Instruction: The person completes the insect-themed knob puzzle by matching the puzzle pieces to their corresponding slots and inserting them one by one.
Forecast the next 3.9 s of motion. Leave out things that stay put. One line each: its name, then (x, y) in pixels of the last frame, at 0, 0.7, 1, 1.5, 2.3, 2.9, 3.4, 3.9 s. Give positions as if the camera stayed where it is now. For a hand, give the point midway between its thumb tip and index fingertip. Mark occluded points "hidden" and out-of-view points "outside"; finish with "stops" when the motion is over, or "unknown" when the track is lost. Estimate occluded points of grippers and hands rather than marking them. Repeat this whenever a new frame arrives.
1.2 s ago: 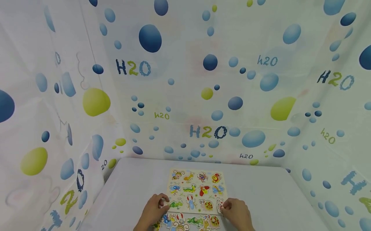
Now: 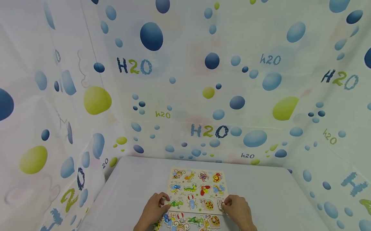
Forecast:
right hand: (219, 205) (218, 204) (218, 204) (218, 203) (217, 204) (219, 207) (224, 214) (228, 222)

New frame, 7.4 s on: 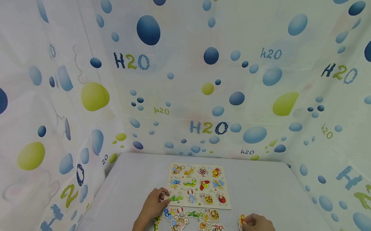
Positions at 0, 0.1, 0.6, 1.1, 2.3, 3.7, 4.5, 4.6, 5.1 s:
yellow and red bee puzzle piece: hidden (241, 220) (236, 212) (235, 208) (230, 199) (226, 195) (225, 190) (225, 189) (224, 186)

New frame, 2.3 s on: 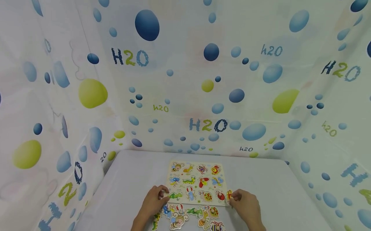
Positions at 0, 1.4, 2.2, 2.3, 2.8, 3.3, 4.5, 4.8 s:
yellow and red bee puzzle piece: (230, 196) (226, 192) (225, 187) (225, 186) (223, 183) (221, 179) (219, 173) (218, 172)
right hand: (227, 200) (224, 194) (223, 188) (223, 188) (221, 184) (220, 179) (217, 174) (217, 173)

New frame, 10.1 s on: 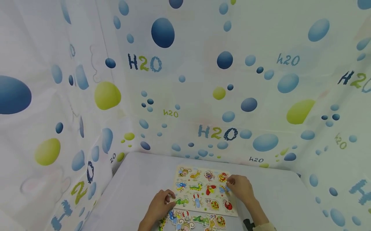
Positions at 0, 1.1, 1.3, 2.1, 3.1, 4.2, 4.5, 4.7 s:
right hand: (223, 183) (223, 191) (223, 192) (224, 198) (219, 211) (212, 224) stops

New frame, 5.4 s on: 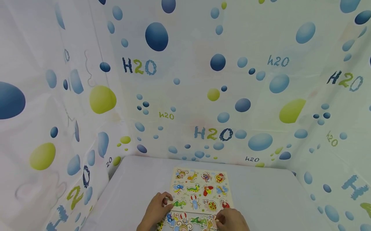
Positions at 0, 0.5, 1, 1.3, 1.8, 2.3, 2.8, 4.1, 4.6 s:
yellow spotted bug puzzle piece: (217, 221) (217, 220) (216, 216) (215, 213) (213, 209) (212, 207) (211, 205) stops
right hand: (212, 222) (215, 220) (215, 215) (214, 213) (212, 209) (211, 208) (211, 206) (208, 204) (207, 205)

